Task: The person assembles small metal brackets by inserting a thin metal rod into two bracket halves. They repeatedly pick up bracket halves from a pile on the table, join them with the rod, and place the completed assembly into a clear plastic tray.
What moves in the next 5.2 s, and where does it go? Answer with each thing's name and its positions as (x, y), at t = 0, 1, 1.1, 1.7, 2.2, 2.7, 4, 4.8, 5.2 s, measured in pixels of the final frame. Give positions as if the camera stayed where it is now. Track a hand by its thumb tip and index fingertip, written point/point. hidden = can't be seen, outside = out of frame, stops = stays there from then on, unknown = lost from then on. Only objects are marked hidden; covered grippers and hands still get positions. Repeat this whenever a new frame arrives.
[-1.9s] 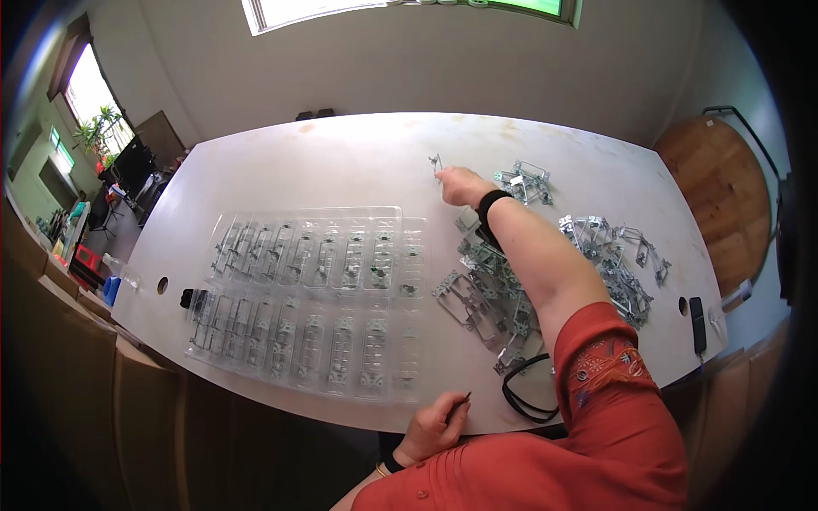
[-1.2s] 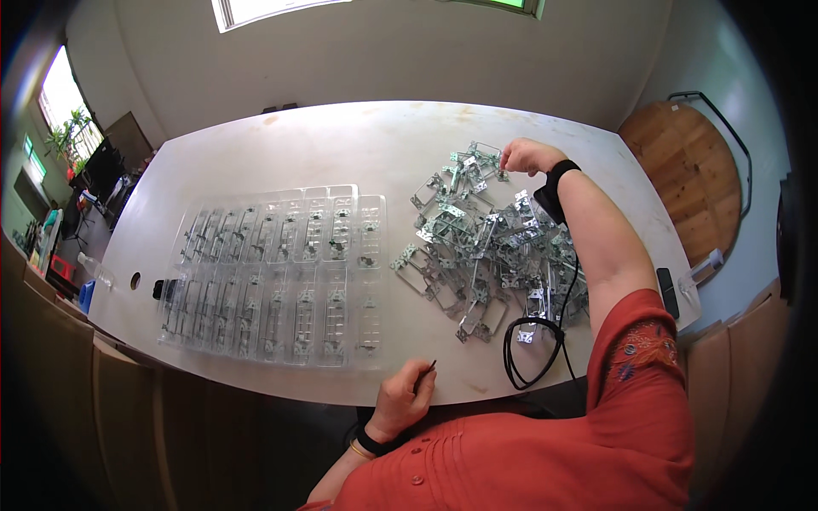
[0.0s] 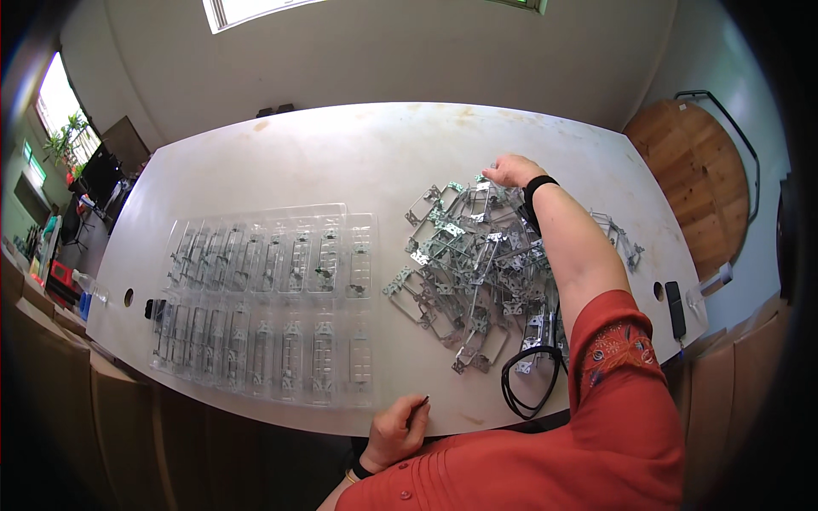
thin metal rod: (424, 400) (425, 386) (424, 384) (420, 383) (497, 408) (512, 398) hidden hidden hidden
left hand: (427, 406)/(423, 400) (425, 396)/(423, 392) (424, 395)/(422, 391) (420, 394)/(420, 389) (494, 419)/(497, 409) (508, 405)/(502, 407) (452, 380)/(442, 361) (485, 295)/(469, 281) (469, 273)/(459, 274)
right hand: (482, 175)/(497, 175) (482, 175)/(497, 177) (479, 174)/(494, 175) (515, 376)/(515, 359) (509, 419)/(494, 403) (523, 401)/(521, 393) (513, 404)/(520, 398) stops

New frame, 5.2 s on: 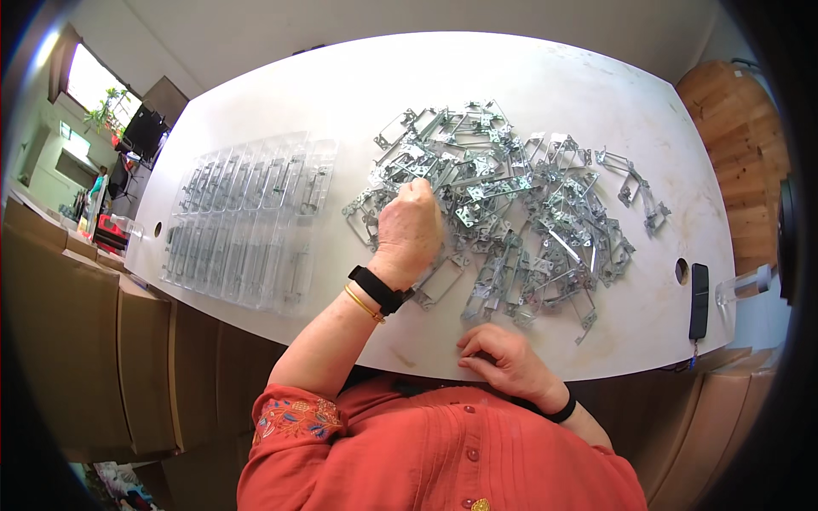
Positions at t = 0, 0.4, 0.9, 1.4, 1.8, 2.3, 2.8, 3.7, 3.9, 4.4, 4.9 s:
thin metal rod: hidden hidden hidden (464, 345) (458, 344) (448, 338) (457, 336) (454, 334) (459, 334) (450, 334) hidden
rectangular metal bracket: (437, 176) (437, 197) (410, 327) (411, 325) (413, 328) (406, 336) (416, 334) (417, 333) (415, 336) (411, 335) (417, 328)
left hand: (433, 199)/(422, 200) (408, 226)/(404, 232) (377, 329)/(375, 334) (386, 330)/(384, 327) (392, 343)/(387, 329) (382, 340)/(379, 325) (398, 338)/(395, 327) (400, 338)/(397, 326) (399, 338)/(397, 327) (388, 340)/(385, 328) (402, 328)/(398, 318)
right hand: (465, 363)/(471, 357) (466, 361)/(471, 355) (468, 352)/(472, 344) (461, 349)/(465, 342) (455, 346)/(460, 341) (453, 342)/(455, 333) (467, 341)/(464, 337) (466, 340)/(458, 333) (469, 339)/(464, 332) (459, 339)/(455, 329) (490, 321)/(483, 313)

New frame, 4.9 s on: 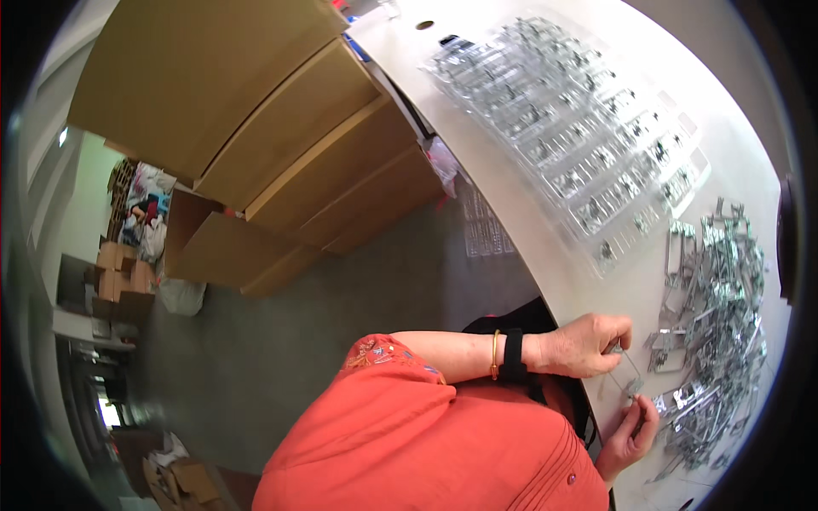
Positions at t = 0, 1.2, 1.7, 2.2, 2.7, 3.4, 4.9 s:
right hand: (637, 409)/(642, 399) (644, 389)/(648, 386) (648, 390)/(653, 385) (645, 389)/(653, 381) (644, 401)/(648, 392) (623, 404)/(633, 401) (630, 393)/(639, 394)

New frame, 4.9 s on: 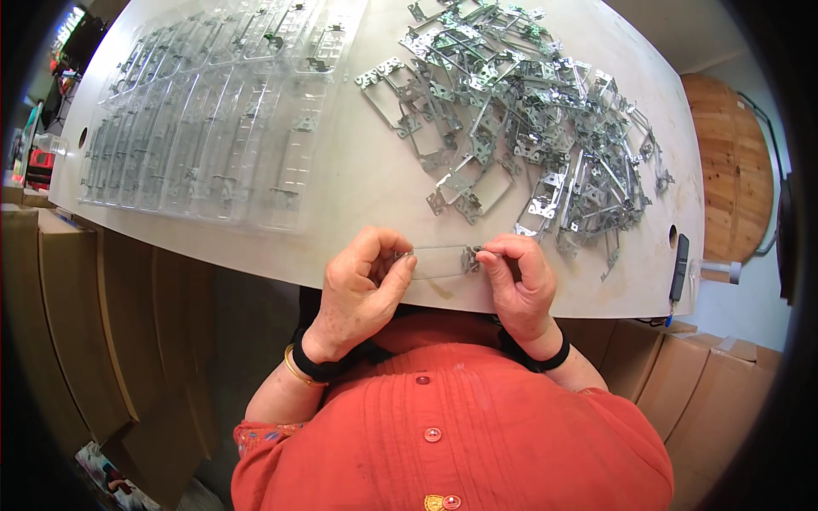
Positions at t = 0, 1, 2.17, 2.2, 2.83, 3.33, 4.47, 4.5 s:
thin metal rod: (479, 249) (482, 249) (471, 275) (473, 275) (457, 277) (467, 268) (463, 261) (465, 261)
rectangular metal bracket: (440, 261) (439, 258) (436, 261) (438, 260) (432, 254) (413, 265) stops
left hand: (409, 262)/(403, 252) (408, 258)/(397, 241) (403, 240)/(404, 221) (406, 240)/(407, 220) (420, 254)/(406, 259) (402, 264)/(392, 268) (423, 284)/(404, 252) (422, 284)/(404, 251)
right hand: (482, 254)/(492, 247) (485, 254)/(490, 246) (472, 277)/(482, 272) (472, 277)/(482, 273) (458, 282)/(466, 274) (468, 275)/(473, 267) (471, 269)/(472, 259) (473, 268)/(473, 258)

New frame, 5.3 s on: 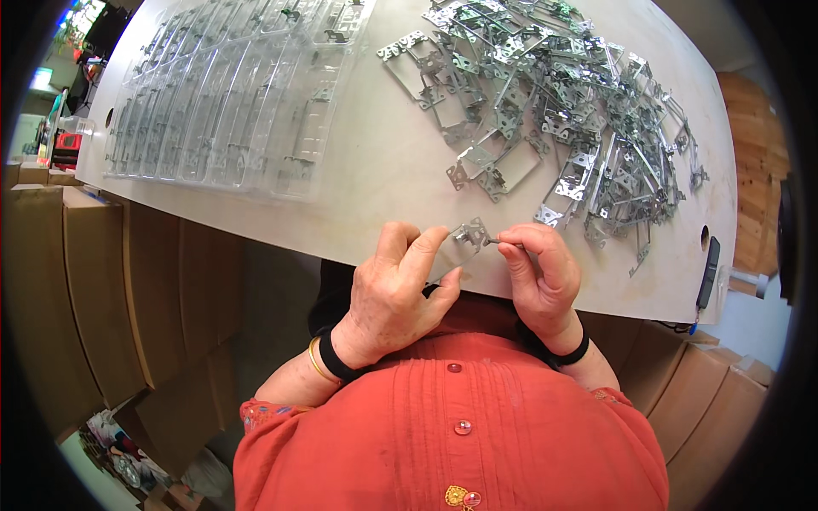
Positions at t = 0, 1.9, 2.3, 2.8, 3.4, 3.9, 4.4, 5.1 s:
rectangular metal bracket: (454, 255) hidden (455, 253) (456, 253) (467, 266) (467, 264) stops

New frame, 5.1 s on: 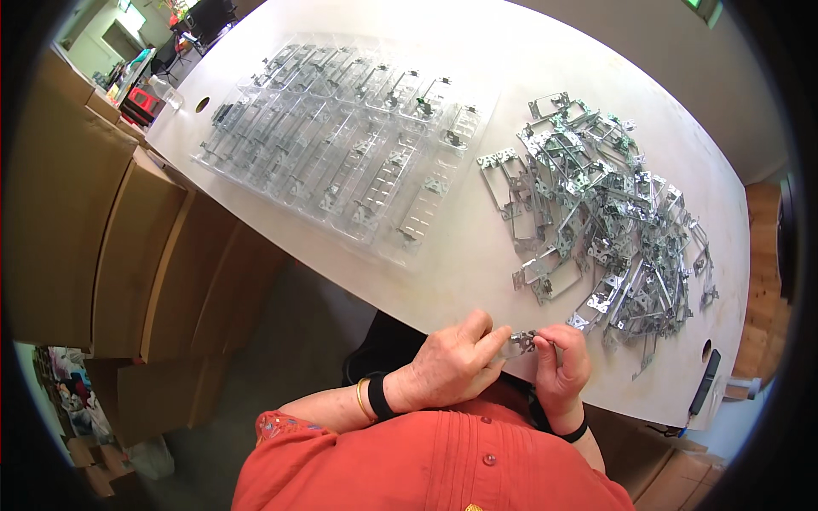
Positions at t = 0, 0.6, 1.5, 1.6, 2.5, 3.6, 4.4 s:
rectangular metal bracket: (510, 347) (510, 347) (510, 346) (511, 346) (511, 339) (466, 323) (465, 314)
left hand: (497, 360)/(509, 328) (497, 359)/(509, 328) (497, 359)/(509, 328) (497, 360)/(508, 329) (501, 350)/(510, 319) (448, 331)/(448, 292) (446, 328)/(445, 314)
right hand: (538, 337)/(544, 333) (537, 338)/(546, 334) (541, 337)/(549, 334) (542, 338)/(551, 334) (557, 345)/(558, 336) (549, 341)/(552, 335) (548, 337)/(548, 335)

